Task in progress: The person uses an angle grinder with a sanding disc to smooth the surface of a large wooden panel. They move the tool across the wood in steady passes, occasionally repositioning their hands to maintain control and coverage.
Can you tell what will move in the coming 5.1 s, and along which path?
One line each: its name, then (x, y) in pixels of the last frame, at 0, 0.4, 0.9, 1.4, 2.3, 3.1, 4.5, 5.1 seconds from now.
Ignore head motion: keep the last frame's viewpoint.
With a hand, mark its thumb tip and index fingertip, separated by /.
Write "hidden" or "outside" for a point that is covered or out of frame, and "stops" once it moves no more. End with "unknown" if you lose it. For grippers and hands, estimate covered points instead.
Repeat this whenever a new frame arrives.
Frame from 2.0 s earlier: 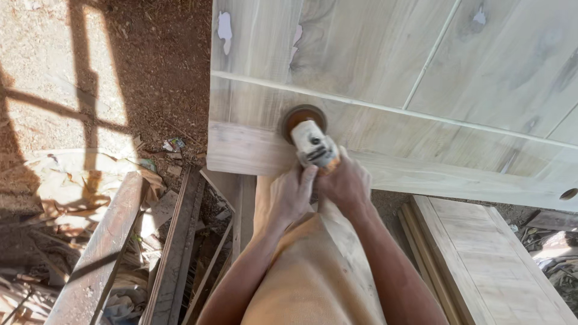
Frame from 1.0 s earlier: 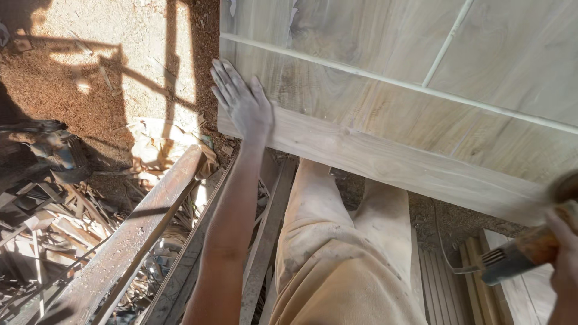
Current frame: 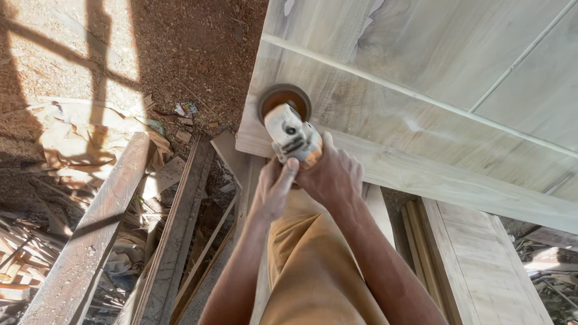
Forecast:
orange and grey angle grinder with sanding disc: (304, 153) (422, 191) (332, 151) (266, 130) (262, 168) (283, 110) (540, 197) (545, 196)
left hand: (294, 158)/(303, 151) (425, 199)/(402, 194) (320, 151)/(314, 142) (244, 129)/(258, 119) (251, 172)/(263, 164) (268, 108)/(274, 113) (555, 204)/(504, 203) (560, 202)/(506, 199)
right hand: (287, 164)/(319, 143) (401, 192)/(419, 181) (313, 162)/(350, 122) (245, 141)/(275, 105) (251, 182)/(278, 159) (266, 128)/(297, 106) (524, 200)/(533, 190) (527, 197)/(530, 192)

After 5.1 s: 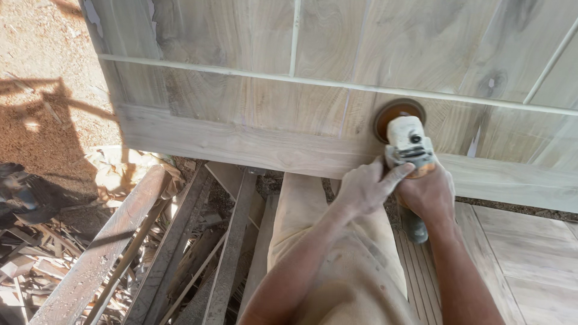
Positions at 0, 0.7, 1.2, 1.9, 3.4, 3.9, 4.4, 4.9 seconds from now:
orange and grey angle grinder with sanding disc: (415, 166) (364, 178) (328, 160) (371, 164) (408, 148) (328, 136) (341, 149) (572, 178)
left hand: (408, 168)/(386, 178) (354, 184)/(349, 187) (317, 162)/(314, 171) (365, 162)/(352, 172) (403, 140)/(381, 152) (313, 128)/(309, 133) (329, 144)/(330, 136) (432, 149)/(437, 114)
right hand: (394, 170)/(410, 166) (347, 184)/(371, 169) (312, 166)/(337, 155) (352, 167)/(376, 155) (388, 151)/(404, 148) (311, 143)/(344, 125) (325, 161)/(364, 121) (553, 170)/outside

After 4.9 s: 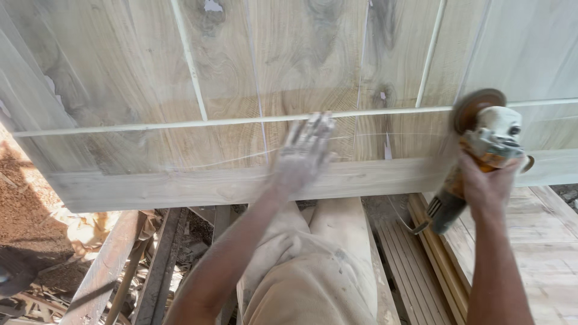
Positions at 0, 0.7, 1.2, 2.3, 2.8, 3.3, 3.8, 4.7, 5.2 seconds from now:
orange and grey angle grinder with sanding disc: (481, 157) (216, 138) (18, 151) (569, 185) outside outside outside (177, 105) (5, 147)
left hand: (337, 157)/(335, 122) (66, 123)/(29, 109) outside/(24, 164) (443, 185)/(464, 147) outside outside outside (69, 133)/(32, 126) outside
right hand: (461, 153)/(505, 142) (202, 151)/(236, 110) outside/(40, 132) (548, 187)/(567, 178) outside outside outside (157, 123)/(186, 90) (5, 163)/(35, 123)

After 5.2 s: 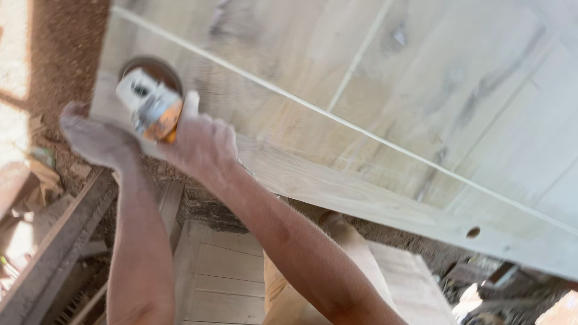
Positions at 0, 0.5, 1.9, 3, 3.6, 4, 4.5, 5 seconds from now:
orange and grey angle grinder with sanding disc: (162, 122) (428, 238) outside (465, 248) (249, 148) (141, 154) (237, 198) (152, 163)
left hand: (69, 112)/(80, 104) (357, 208)/(365, 170) outside (354, 188)/(341, 162) (206, 214)/(179, 203) (138, 204)/(164, 177) (218, 208)/(234, 198) (110, 179)/(161, 159)
right hand: (157, 137)/(195, 109) (420, 241)/(435, 233) outside (449, 253)/(455, 245) (233, 172)/(245, 141) (133, 174)/(145, 150) (225, 212)/(237, 203) (153, 181)/(175, 161)

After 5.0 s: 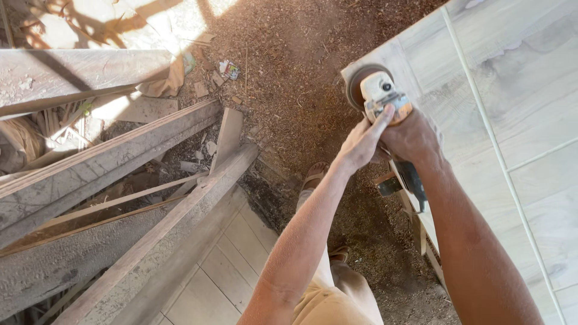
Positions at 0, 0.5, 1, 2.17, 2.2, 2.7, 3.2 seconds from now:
orange and grey angle grinder with sanding disc: (393, 116) (457, 297) outside outside outside outside outside
left hand: (390, 107)/(387, 116) (463, 304)/(434, 279) outside outside outside outside outside
right hand: (374, 127)/(393, 125) (438, 295)/(450, 288) outside outside outside outside outside

